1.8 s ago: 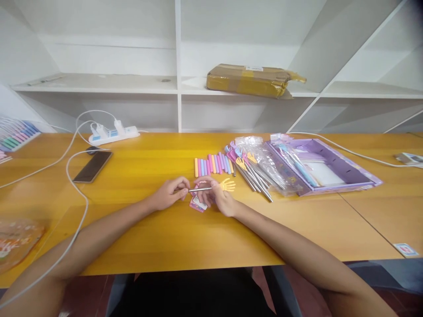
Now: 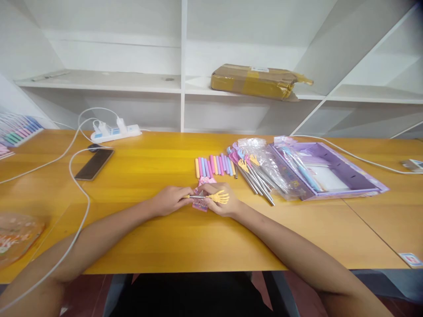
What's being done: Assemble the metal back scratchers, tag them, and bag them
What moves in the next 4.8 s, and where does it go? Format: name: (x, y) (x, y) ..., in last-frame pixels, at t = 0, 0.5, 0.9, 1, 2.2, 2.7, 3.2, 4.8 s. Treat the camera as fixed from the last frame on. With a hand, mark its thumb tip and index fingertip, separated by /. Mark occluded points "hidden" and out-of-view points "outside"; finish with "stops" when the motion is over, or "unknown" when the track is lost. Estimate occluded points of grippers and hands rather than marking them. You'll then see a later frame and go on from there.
metal back scratcher with yellow claw: (204, 197) (199, 189) (197, 183) (196, 183) (233, 196) (235, 190) (214, 203) (246, 195)
yellow handle grip: hidden hidden hidden hidden hidden (139, 194) (193, 205) (135, 184)
left hand: (192, 201)/(190, 200) (190, 193)/(188, 196) (188, 188)/(185, 192) (187, 187)/(184, 192) (134, 201)/(124, 202) (132, 196)/(124, 201) (183, 208)/(178, 207) (133, 185)/(130, 183)
right hand: (201, 198)/(198, 194) (202, 191)/(199, 191) (209, 184)/(210, 184) (212, 183)/(212, 172) (341, 196)/(335, 184) (338, 190)/(337, 195) (255, 206)/(252, 211) (373, 215)/(375, 220)

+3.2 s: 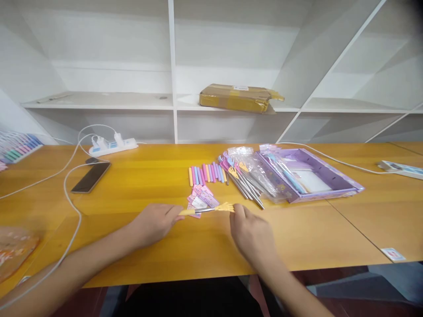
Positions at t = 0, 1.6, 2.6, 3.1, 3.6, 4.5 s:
metal back scratcher with yellow claw: (206, 210) (235, 200) (225, 189) (201, 198) (193, 200) (216, 191)
yellow handle grip: (186, 212) (132, 194) (156, 194) (182, 198) (177, 202) (128, 191)
left hand: (177, 215)/(173, 215) (130, 195)/(127, 194) (154, 198)/(154, 194) (179, 200)/(172, 201) (176, 206)/(170, 204) (127, 195)/(119, 197)
right hand: (244, 210)/(242, 215) (350, 213)/(354, 218) (301, 187)/(303, 190) (225, 198)/(231, 202) (220, 198)/(222, 203) (305, 195)/(304, 197)

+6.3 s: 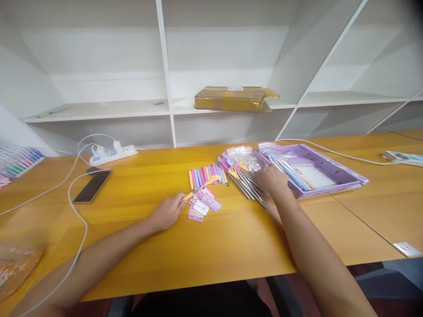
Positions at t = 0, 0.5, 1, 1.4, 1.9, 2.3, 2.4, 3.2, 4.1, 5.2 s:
metal back scratcher with yellow claw: (200, 188) (200, 189) (200, 193) (201, 189) (220, 186) (210, 188) (213, 189) (208, 202) (201, 204) (176, 198)
yellow handle grip: (188, 196) (188, 199) (199, 204) (209, 208) (225, 215) hidden hidden hidden hidden (196, 204)
clear plastic sleeve bag: hidden (256, 138) (162, 200) (185, 198) (151, 185) (149, 198) (153, 197) (163, 196) (167, 196) (155, 189)
left hand: (186, 201)/(185, 204) (187, 204)/(192, 198) (196, 217)/(199, 214) (192, 210)/(194, 219) (173, 195)/(179, 202) (182, 194)/(185, 198) (179, 192)/(182, 195) (184, 196)/(185, 199) (188, 200)/(187, 203) (187, 201)/(189, 214)
right hand: (258, 171)/(264, 169) (250, 160)/(249, 159) (198, 219)/(184, 218) (198, 195)/(197, 195) (209, 186)/(208, 186) (206, 191)/(208, 197) (209, 191)/(213, 200) (206, 202)/(210, 216) (203, 205)/(198, 195) (196, 209)/(195, 205)

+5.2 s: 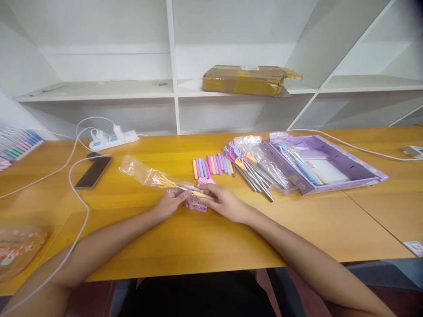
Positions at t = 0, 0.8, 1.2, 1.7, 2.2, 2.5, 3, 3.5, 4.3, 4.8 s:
metal back scratcher with yellow claw: (180, 188) (172, 182) (177, 180) (173, 173) (171, 169) (173, 172) (177, 171) (173, 179) (177, 182) (199, 179)
yellow handle grip: (200, 195) (189, 196) (190, 198) (186, 192) (184, 189) (185, 189) (188, 189) (188, 194) (191, 199) (196, 200)
clear plastic sleeve bag: (157, 178) (168, 175) (172, 171) (171, 168) (170, 168) (173, 173) (174, 170) (170, 173) (172, 174) (199, 177)
left hand: (191, 191)/(192, 203) (193, 196)/(197, 208) (196, 199)/(197, 209) (198, 204)/(196, 214) (196, 199)/(196, 208) (191, 190)/(193, 193) (196, 198)/(196, 204) (200, 209)/(201, 209) (201, 213)/(203, 212) (197, 219)/(200, 218)
right hand: (200, 199)/(199, 195) (200, 214)/(202, 196) (198, 214)/(193, 197) (197, 208)/(196, 204) (201, 218)/(195, 200) (202, 208)/(198, 208) (198, 206)/(198, 205) (198, 205)/(202, 203) (198, 205)/(208, 210) (201, 197)/(203, 202)

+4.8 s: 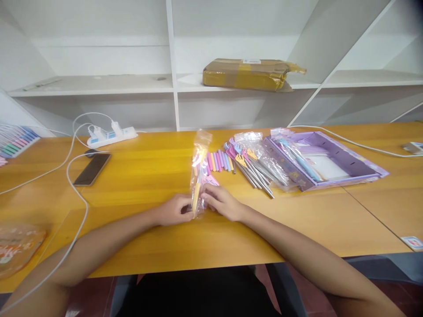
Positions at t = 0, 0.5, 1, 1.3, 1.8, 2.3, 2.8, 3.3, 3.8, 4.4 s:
metal back scratcher with yellow claw: (199, 176) (192, 226) (192, 239) (192, 240) (192, 241) (194, 241) stops
yellow handle grip: (196, 197) (196, 257) (193, 274) (194, 275) (194, 275) (195, 276) stops
clear plastic sleeve bag: (199, 173) (195, 243) (193, 244) (193, 244) (193, 245) (195, 245) stops
pink and purple paper tag: hidden hidden (211, 185) (210, 184) (201, 187) (201, 180) (203, 180) (198, 183) (197, 184) (197, 188)
left hand: (197, 215)/(200, 215) (189, 185)/(190, 183) (190, 187)/(192, 185) (188, 182)/(189, 192) (188, 182)/(191, 188) (196, 193)/(200, 188) (189, 184)/(197, 186) (190, 184)/(198, 191) (196, 193)/(201, 190) (197, 193)/(203, 190)
right hand: (202, 194)/(203, 199) (196, 215)/(200, 222) (213, 192)/(221, 188) (212, 189)/(219, 184) (207, 191)/(208, 188) (208, 183)/(210, 182) (209, 183)/(211, 180) (207, 186)/(204, 183) (206, 187)/(202, 183) (207, 190)/(199, 184)

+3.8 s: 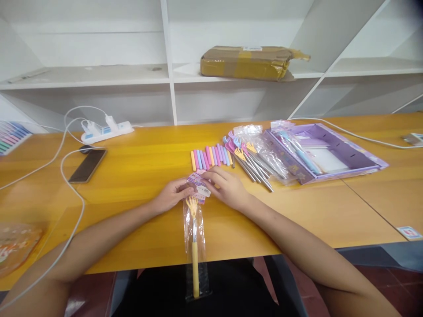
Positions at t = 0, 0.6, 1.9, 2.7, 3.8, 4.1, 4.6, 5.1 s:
pink and purple paper tag: (194, 180) (195, 183) (195, 184) (197, 187) (191, 187) (192, 187) (194, 188) (197, 188)
left hand: (194, 189)/(199, 186) (195, 189)/(201, 185) (191, 188)/(194, 178) (192, 188)/(191, 178) (191, 185)/(191, 187) (194, 187)/(193, 187) (194, 190)/(196, 187) (196, 206)/(197, 191)
right hand: (204, 182)/(199, 178) (205, 185)/(196, 179) (206, 184)/(196, 179) (206, 184)/(195, 179) (203, 196)/(190, 193) (205, 195)/(193, 197) (209, 194)/(201, 199) (204, 204)/(209, 211)

